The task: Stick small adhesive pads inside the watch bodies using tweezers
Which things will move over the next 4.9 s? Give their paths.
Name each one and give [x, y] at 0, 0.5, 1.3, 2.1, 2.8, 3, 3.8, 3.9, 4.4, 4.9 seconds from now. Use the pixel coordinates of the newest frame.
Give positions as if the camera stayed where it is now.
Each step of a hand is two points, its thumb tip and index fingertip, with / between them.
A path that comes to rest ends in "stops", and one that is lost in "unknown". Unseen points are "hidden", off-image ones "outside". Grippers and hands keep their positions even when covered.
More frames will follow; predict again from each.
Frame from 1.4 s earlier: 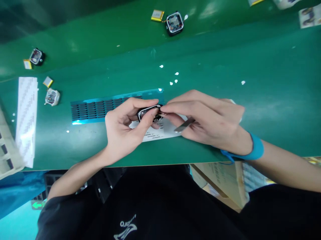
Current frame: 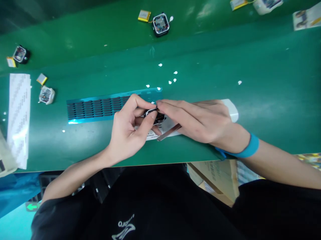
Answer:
metal tweezers: [169, 132] [184, 102] [198, 82] [182, 91] [219, 74] [212, 82] [205, 82] [203, 82] [224, 71] [180, 94]
black watch body with battery: [153, 117] [156, 121] [149, 130] [147, 129] [159, 116] [161, 117] [161, 117] [161, 117] [153, 116] [135, 112]
left hand: [163, 113]/[152, 111] [163, 119]/[152, 119] [154, 130]/[156, 130] [149, 129]/[155, 128] [168, 124]/[170, 107] [170, 133]/[173, 108] [174, 133]/[172, 107] [174, 131]/[171, 107] [155, 118]/[162, 106] [143, 114]/[149, 112]
right hand: [161, 119]/[153, 109] [155, 115]/[160, 115] [177, 79]/[173, 111] [163, 95]/[166, 116] [201, 65]/[183, 98] [185, 80]/[176, 111] [180, 83]/[175, 108] [178, 84]/[174, 108] [205, 62]/[190, 85] [160, 101]/[156, 110]

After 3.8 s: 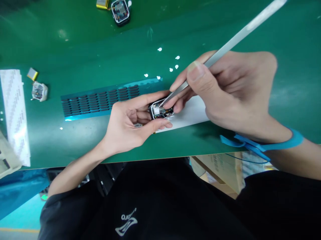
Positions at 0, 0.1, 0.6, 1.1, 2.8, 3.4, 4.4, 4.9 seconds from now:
metal tweezers: [213, 60] [212, 60] [240, 43] [182, 81] [182, 125] [180, 128] [190, 118] [190, 115]
black watch body with battery: [161, 109] [160, 109] [152, 108] [132, 105] [126, 81] [128, 85] [124, 82] [48, 16]
left hand: [176, 126]/[173, 97] [175, 125]/[172, 97] [154, 110]/[161, 97] [140, 107]/[148, 104] [140, 75]/[128, 87] [136, 86]/[129, 92] [139, 74]/[123, 88] [78, 28]/[39, 13]
right hand: [181, 65]/[176, 97] [178, 66]/[175, 97] [214, 33]/[194, 68] [159, 91]/[156, 101] [163, 113]/[149, 112] [165, 116]/[147, 122] [169, 109]/[145, 111] [170, 107]/[149, 108]

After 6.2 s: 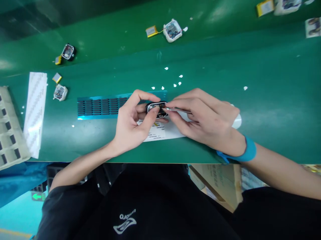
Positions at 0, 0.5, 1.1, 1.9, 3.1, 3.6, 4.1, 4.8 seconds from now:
metal tweezers: [178, 110] [173, 114] [188, 106] [171, 126] hidden [182, 98] [185, 94] [209, 74]
black watch body with battery: [157, 110] [153, 110] [156, 116] [155, 116] [155, 138] [157, 136] [156, 134] [158, 128]
left hand: [170, 108]/[157, 104] [162, 109]/[155, 106] [165, 115]/[166, 110] [170, 114]/[155, 109] [159, 138]/[162, 137] [152, 133]/[156, 136] [157, 135]/[159, 133] [158, 129]/[164, 130]
right hand: [168, 108]/[166, 107] [167, 110]/[161, 109] [170, 104]/[166, 106] [176, 114]/[157, 112] unknown

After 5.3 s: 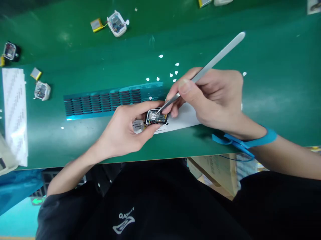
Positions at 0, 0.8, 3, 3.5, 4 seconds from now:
metal tweezers: [200, 74] [193, 76] hidden [182, 132] [175, 121]
black watch body with battery: [156, 117] [158, 118] [122, 85] [131, 93] [126, 84]
left hand: [157, 126]/[171, 110] [161, 127]/[170, 109] [134, 84]/[121, 97] [139, 95]/[127, 102] [142, 85]/[134, 84]

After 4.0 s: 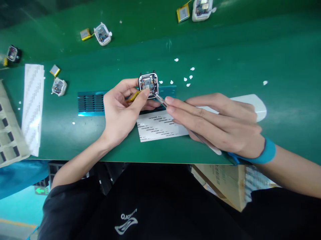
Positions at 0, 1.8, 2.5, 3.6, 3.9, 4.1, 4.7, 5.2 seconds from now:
metal tweezers: [188, 125] [221, 136] [182, 116] [194, 112] [200, 122] [193, 125] [185, 123] [175, 136]
black watch body with battery: [148, 85] [42, 29] stops
white watch body with battery: [102, 34] [103, 27] [163, 100] [164, 113] [164, 113] [163, 114] [162, 114] [163, 119]
left hand: [157, 87]/[148, 85] [108, 22]/[91, 30] [175, 101]/[167, 94] [170, 112]/[176, 108] [174, 111]/[176, 107] [176, 112]/[175, 108] [175, 111]/[161, 105] [169, 116]/[164, 116]
right hand: [181, 117]/[162, 109] [195, 113]/[179, 102] [169, 108]/[171, 97] [188, 99]/[174, 104] [180, 106]/[172, 103] [185, 107]/[165, 108] [185, 108]/[165, 107] [178, 124]/[162, 111]

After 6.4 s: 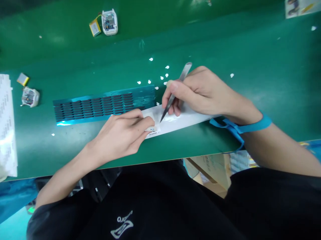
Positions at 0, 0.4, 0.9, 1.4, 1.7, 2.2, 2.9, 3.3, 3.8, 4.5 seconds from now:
metal tweezers: [176, 91] [169, 95] [168, 95] [211, 60] [192, 74] [189, 76] [174, 96] [168, 103] [170, 103] [189, 104]
white watch body with battery: [150, 130] [151, 131] [151, 130] [144, 115] [151, 117] [152, 118] [138, 111] [126, 115] [134, 118] [92, 66]
left hand: [146, 126]/[151, 127] [146, 125]/[151, 126] [145, 125]/[150, 127] [145, 116]/[153, 104] [154, 130]/[160, 108] [153, 128]/[160, 110] [137, 109]/[144, 102] [132, 110]/[136, 109] [138, 117]/[140, 116] [88, 63]/[92, 72]
right hand: [163, 87]/[164, 111] [158, 96]/[163, 114] [154, 104]/[165, 114] [200, 49]/[183, 80] [176, 67]/[169, 96] [174, 68]/[170, 93] unknown

